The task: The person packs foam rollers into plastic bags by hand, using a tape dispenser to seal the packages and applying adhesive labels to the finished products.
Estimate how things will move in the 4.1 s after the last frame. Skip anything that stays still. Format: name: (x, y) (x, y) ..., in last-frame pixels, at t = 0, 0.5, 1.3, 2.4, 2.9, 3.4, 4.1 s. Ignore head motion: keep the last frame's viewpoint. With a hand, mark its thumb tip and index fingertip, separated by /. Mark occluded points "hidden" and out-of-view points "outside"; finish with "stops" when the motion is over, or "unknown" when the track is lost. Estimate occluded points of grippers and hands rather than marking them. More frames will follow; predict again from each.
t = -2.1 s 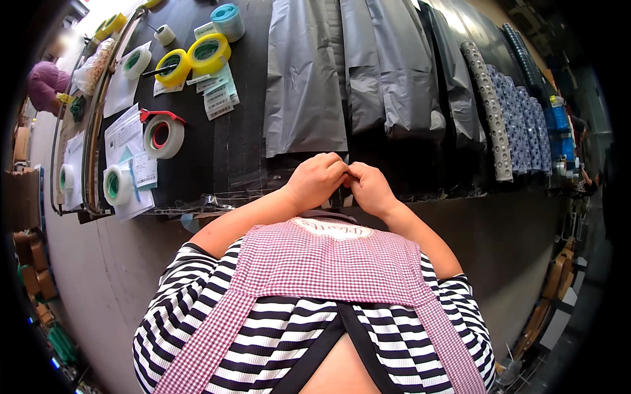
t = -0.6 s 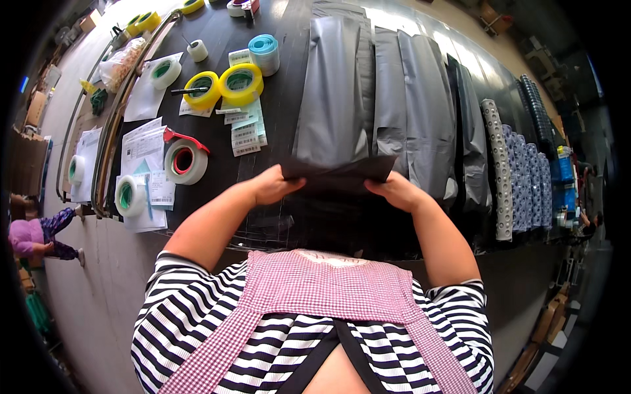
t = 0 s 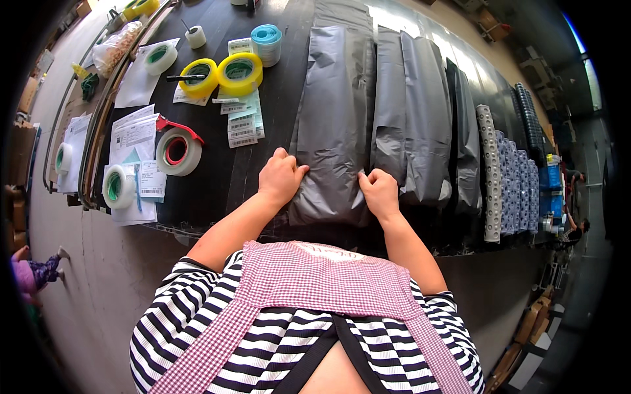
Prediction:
gray bagged package: (330, 128) (329, 115) (421, 120) stops
gray plastic mailer bag: hidden (325, 64) (325, 64) (325, 64) (325, 64) (316, 107) (333, 75)
beige dimpled roll: (492, 172) (492, 172) (491, 164) (481, 186) (479, 187) (500, 197) (343, 207)
left hand: (305, 170)/(293, 172) (312, 184)/(320, 148) (300, 178)/(317, 159) (288, 178)/(306, 156) (298, 168)/(311, 155) (310, 186)/(317, 164) (321, 135)/(323, 134)
right hand: (359, 178)/(370, 185) (321, 166)/(362, 132) (489, 189)/(499, 187) (486, 226)/(485, 214) (482, 203)/(487, 194) (499, 226)/(497, 213) (351, 296)/(377, 259)

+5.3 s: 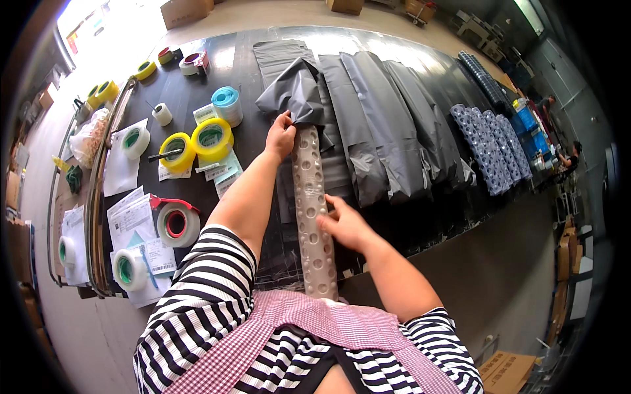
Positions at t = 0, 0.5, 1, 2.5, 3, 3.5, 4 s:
gray plastic mailer bag: (294, 91) (294, 97) (312, 167) (321, 213) (320, 208) (317, 197) (315, 197)
left hand: (291, 127)/(291, 125) (280, 130)/(281, 126) (312, 281)/(308, 277) (362, 297)/(361, 287) (306, 296)/(307, 293) (294, 275)/(283, 270) (251, 354)/(248, 350)
right hand: (317, 223)/(326, 200) (325, 139)/(329, 138) (358, 282)/(357, 284) (365, 296)/(361, 293) (369, 292)/(368, 291) (369, 252)/(366, 250) (367, 255)/(366, 252)

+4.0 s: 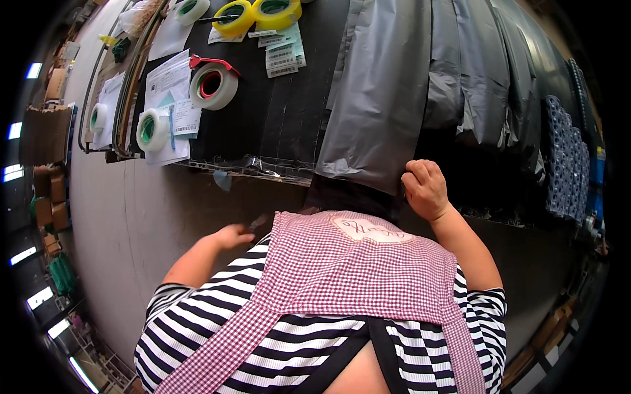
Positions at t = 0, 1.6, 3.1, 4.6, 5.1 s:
gray bagged package: (481, 69) (481, 69) (481, 69) (516, 81) (529, 79)
gray plastic mailer bag: (377, 98) (392, 71) (389, 60) (473, 65) (488, 55)
gray bagged package: (444, 64) (444, 64) (444, 64) (478, 20) (482, 36)
gray bagged package: (518, 84) (518, 84) (518, 84) (560, 99) (580, 121)
gray bagged package: (533, 118) (533, 118) (533, 118) (533, 118) (554, 148)
left hand: (248, 240)/(248, 235) (343, 111)/(336, 130) (365, 122)/(364, 80) (506, 93)/(488, 58) (521, 109)/(512, 66)
right hand: (408, 183)/(408, 179) (417, 130)/(411, 144) (368, 114)/(416, 94) (528, 120)/(534, 109) (548, 136)/(546, 125)

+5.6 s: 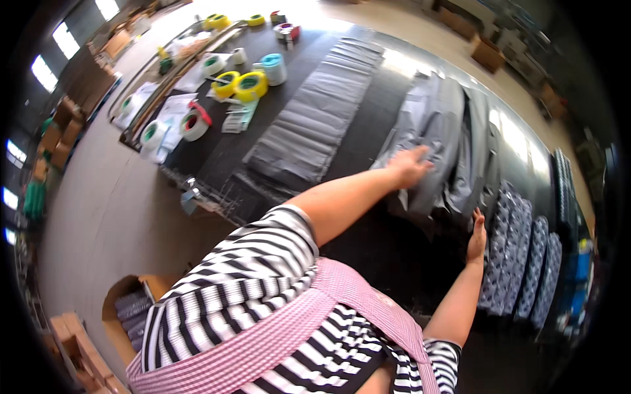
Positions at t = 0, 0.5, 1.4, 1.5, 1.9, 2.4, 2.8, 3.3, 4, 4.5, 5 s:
gray bagged package: (471, 148) (464, 162) (462, 168) (466, 171) (464, 169) (450, 163) (467, 174) (483, 222) (482, 222) (491, 208) (494, 222)
gray plastic mailer bag: (439, 148) (420, 148) (448, 148) (461, 150) (516, 160) stops
gray bagged package: (406, 128) (412, 120) (418, 126) (427, 122) (405, 136) (436, 132) (436, 132) (436, 132) (436, 132) (436, 132) (404, 138)
gray bagged package: (510, 196) (509, 207) (509, 207) (509, 207) (509, 207) (494, 164) (503, 173) (518, 227) (517, 229) (512, 239) (512, 239)
gray bagged package: (490, 172) (482, 226) (484, 191) (489, 192) (516, 247) (527, 258) stops
gray bagged package: hidden hidden hidden hidden hidden hidden (470, 134) (470, 134) (449, 165) (456, 198) (463, 200)
blue dimpled roll: (499, 246) (508, 252) (533, 266) stops
blue dimpled roll: (512, 251) (521, 265) (542, 276) stops
blue dimpled roll: (523, 254) (535, 269) (570, 271) stops
left hand: (431, 171)/(427, 151) (332, 167)/(333, 147) (415, 145)/(404, 130) (424, 147)/(408, 131) (386, 156)/(376, 132) (438, 163)/(444, 144) (478, 184)/(462, 143) (483, 233)/(484, 194) (465, 201)/(468, 184) (467, 215)/(469, 183) (408, 145)/(394, 117)
right hand: (487, 221)/(477, 213) (495, 279)/(515, 275) (473, 204)/(493, 196) (473, 209)/(493, 198) (510, 266)/(525, 256) (455, 186)/(468, 174) (469, 176)/(474, 184) (498, 247)/(509, 234) (491, 271)/(513, 260) (467, 242)/(491, 225) (437, 238)/(469, 229)

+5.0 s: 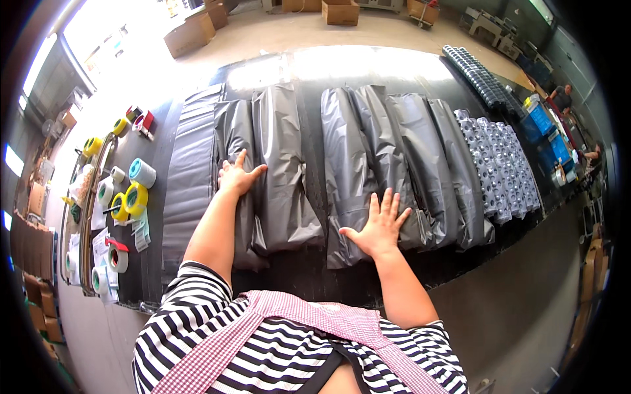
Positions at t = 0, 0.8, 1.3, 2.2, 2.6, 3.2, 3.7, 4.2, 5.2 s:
gray plastic mailer bag: (283, 167) (327, 191) (311, 180) (311, 180) (311, 180) (311, 180) (311, 180) (311, 180) (319, 169)
gray bagged package: (237, 177) (282, 186) (264, 213) (258, 191) stops
gray bagged package: (347, 175) (366, 176) (361, 172) stops
blue-backed label roll: (142, 173) (142, 173) (142, 173) (150, 152) (220, 262) (289, 273) (299, 278) (282, 255) (289, 237)
left hand: (264, 167)/(240, 151) (321, 190)/(293, 176) (286, 198)/(279, 175) (161, 161)/(161, 160) (221, 275)/(232, 258) (291, 287)/(293, 272) (303, 293)/(302, 277) (291, 273)/(291, 256) (290, 261)/(290, 249)
right hand: (346, 228)/(375, 194) (379, 231)/(407, 215) (396, 220)/(411, 206) (322, 290)/(323, 280) (226, 286)/(251, 245) (304, 287)/(309, 258) (321, 280)/(313, 267) (303, 258)/(296, 246) (321, 201)/(312, 192)

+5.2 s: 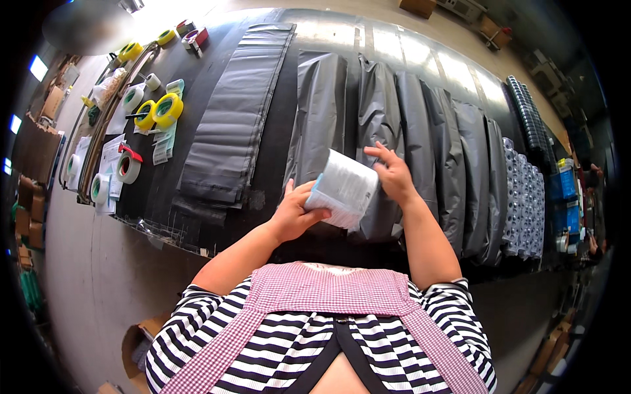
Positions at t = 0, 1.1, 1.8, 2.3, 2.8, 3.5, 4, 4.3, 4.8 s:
blue-backed label roll: (340, 192) (323, 214) (336, 228) (338, 229) (336, 230) (341, 204) (340, 200) (362, 208) (406, 240)
white shipping label: hidden (339, 200) (327, 130) (320, 141) (319, 134) (319, 141) stops
white shipping label: hidden hidden hidden hidden hidden hidden hidden (382, 180) (385, 141)
left hand: (328, 216)/(331, 205) (318, 228)/(320, 214) (323, 246)/(319, 238) (323, 245)/(320, 237) (324, 244)/(323, 234) (327, 210)/(338, 201) (338, 212)/(342, 203) (345, 225)/(348, 213) (375, 254)/(375, 247)
right hand: (374, 169)/(367, 157) (347, 201)/(339, 197) (328, 153)/(324, 136) (322, 166)/(315, 153) (301, 157)/(301, 141) (346, 218)/(350, 192) (354, 213)/(355, 195) (402, 164)/(396, 166) (391, 160)/(388, 146)

